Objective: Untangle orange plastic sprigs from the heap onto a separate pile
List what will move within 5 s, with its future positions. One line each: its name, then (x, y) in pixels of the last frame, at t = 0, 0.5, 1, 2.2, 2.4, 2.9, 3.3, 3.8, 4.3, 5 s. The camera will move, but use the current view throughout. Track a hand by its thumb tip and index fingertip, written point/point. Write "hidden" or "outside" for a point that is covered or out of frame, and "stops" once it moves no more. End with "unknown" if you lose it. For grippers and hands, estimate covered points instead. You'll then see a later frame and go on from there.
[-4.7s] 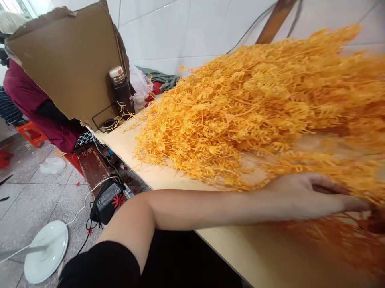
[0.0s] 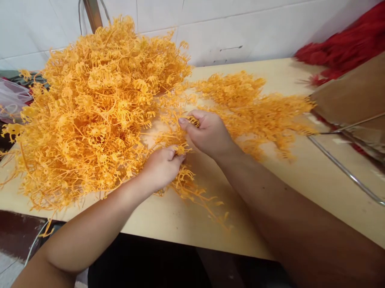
tangled bunch of orange plastic sprigs: (179, 164) (179, 168) (181, 174) (179, 169) (179, 169) (181, 172) (181, 178) (177, 167) (172, 174) (160, 168)
small orange plastic floret: hidden hidden hidden hidden hidden (184, 149) (182, 146) (201, 125) hidden hidden
left hand: (183, 156)/(181, 165) (182, 164)/(177, 170) (181, 163)/(182, 163) (187, 158)/(171, 170) (187, 157)/(170, 171) (181, 160)/(171, 169) (177, 163)/(174, 170) (183, 152)/(183, 164) (181, 150)/(180, 162) (159, 139)/(148, 158)
right hand: (177, 123)/(190, 131) (237, 95)/(250, 107) (159, 148)/(174, 144) (226, 110)/(252, 93) (226, 109)/(246, 87) (190, 143)/(184, 142) (169, 158)/(173, 148) (185, 129)/(189, 131) unknown

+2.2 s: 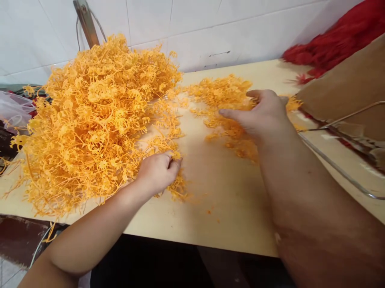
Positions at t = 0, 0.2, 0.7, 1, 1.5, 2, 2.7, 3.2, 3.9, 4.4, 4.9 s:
tangled bunch of orange plastic sprigs: (173, 170) (173, 170) (174, 173) (175, 178) (171, 168) (165, 175) (153, 169) (172, 162) (167, 166) (164, 161) (164, 160)
small orange plastic floret: hidden hidden (176, 151) (174, 148) (190, 128) hidden hidden hidden hidden hidden hidden
left hand: (180, 159)/(166, 172) (180, 158)/(165, 172) (175, 161)/(166, 171) (171, 165)/(169, 171) (176, 154)/(177, 165) (173, 152)/(172, 163) (150, 143)/(141, 160) (159, 145)/(156, 160) (161, 134)/(170, 144) (160, 138)/(165, 140) unknown
right hand: (215, 112)/(238, 96) (214, 112)/(230, 91) (180, 145)/(175, 145) (161, 160)/(166, 150) (176, 132)/(180, 134) unknown

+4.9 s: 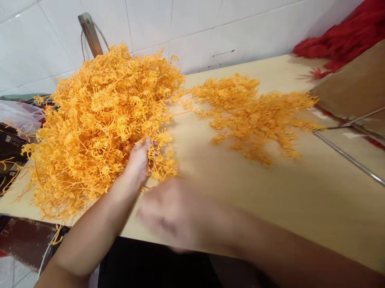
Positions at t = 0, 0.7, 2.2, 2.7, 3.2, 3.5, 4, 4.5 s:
tangled bunch of orange plastic sprigs: (168, 163) (167, 161) (155, 159) (161, 161) (158, 158) (161, 158) (166, 160) (165, 161)
small orange plastic floret: hidden hidden hidden hidden (124, 224) (195, 138) (189, 145) hidden
right hand: (141, 212)/(154, 218) (168, 139)/(175, 148) (163, 161)/(181, 174) (164, 153)/(172, 159) (144, 215)/(158, 222) (186, 144)/(186, 150) (170, 147)/(179, 157) (224, 108)/(251, 94)

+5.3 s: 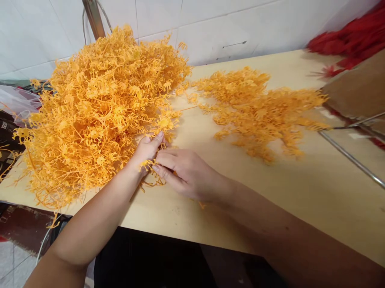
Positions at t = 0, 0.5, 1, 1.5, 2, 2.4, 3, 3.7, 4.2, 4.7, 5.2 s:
tangled bunch of orange plastic sprigs: (159, 152) (164, 160) (164, 162) (169, 158) (170, 162) (166, 159) (161, 163) (162, 166) (167, 150) (171, 151) (171, 153)
small orange plastic floret: hidden (138, 199) (138, 199) (138, 199) (138, 199) (138, 199) (138, 199) (138, 199) (138, 199) (156, 227) hidden
left hand: (165, 129)/(163, 143) (154, 128)/(154, 142) (156, 127)/(151, 145) (171, 139)/(170, 136) (180, 143)/(177, 154) (177, 141)/(174, 152) (172, 141)/(168, 150) (174, 142)/(168, 153) (166, 133)/(166, 141) (168, 132)/(170, 142) (167, 131)/(171, 142)
right hand: (154, 173)/(168, 184) (236, 107)/(249, 100) (170, 141)/(172, 143) (180, 125)/(191, 138) (186, 118)/(198, 132) (194, 116)/(200, 122) (183, 122)/(186, 131) (223, 103)/(234, 117) (142, 211)/(143, 197) (153, 228)/(161, 233) unknown

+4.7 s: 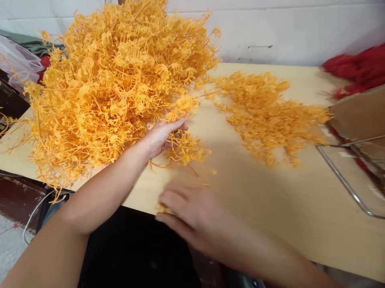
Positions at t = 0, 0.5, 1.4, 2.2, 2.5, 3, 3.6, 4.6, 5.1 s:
tangled bunch of orange plastic sprigs: (183, 140) (183, 142) (185, 140) (185, 146) (187, 145) (187, 143) (190, 144) (187, 142) (192, 142)
left hand: (185, 119)/(185, 130) (185, 118)/(186, 131) (183, 118)/(182, 127) (190, 135)/(195, 133) (189, 131)/(191, 129) (197, 132)/(195, 131) (197, 129)/(195, 128) (189, 122)/(190, 128) (188, 128)/(194, 128)

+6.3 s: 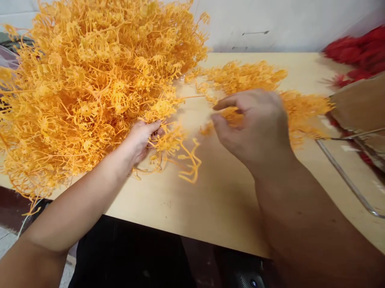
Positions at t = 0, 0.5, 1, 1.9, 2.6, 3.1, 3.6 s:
tangled bunch of orange plastic sprigs: (168, 138) (166, 128) (157, 135) (174, 133) (172, 143) (167, 146) (167, 136)
left hand: (164, 123)/(165, 125) (168, 122)/(165, 126) (162, 116)/(159, 118) (195, 158)/(186, 149) (182, 142)/(177, 152) (177, 139)/(167, 148) (171, 127)/(168, 138)
right hand: (215, 119)/(214, 113) (164, 140)/(177, 155) (216, 131)/(236, 151) (188, 138)/(212, 154) (226, 104)/(240, 114) (239, 96)/(255, 108) (245, 107)/(245, 101)

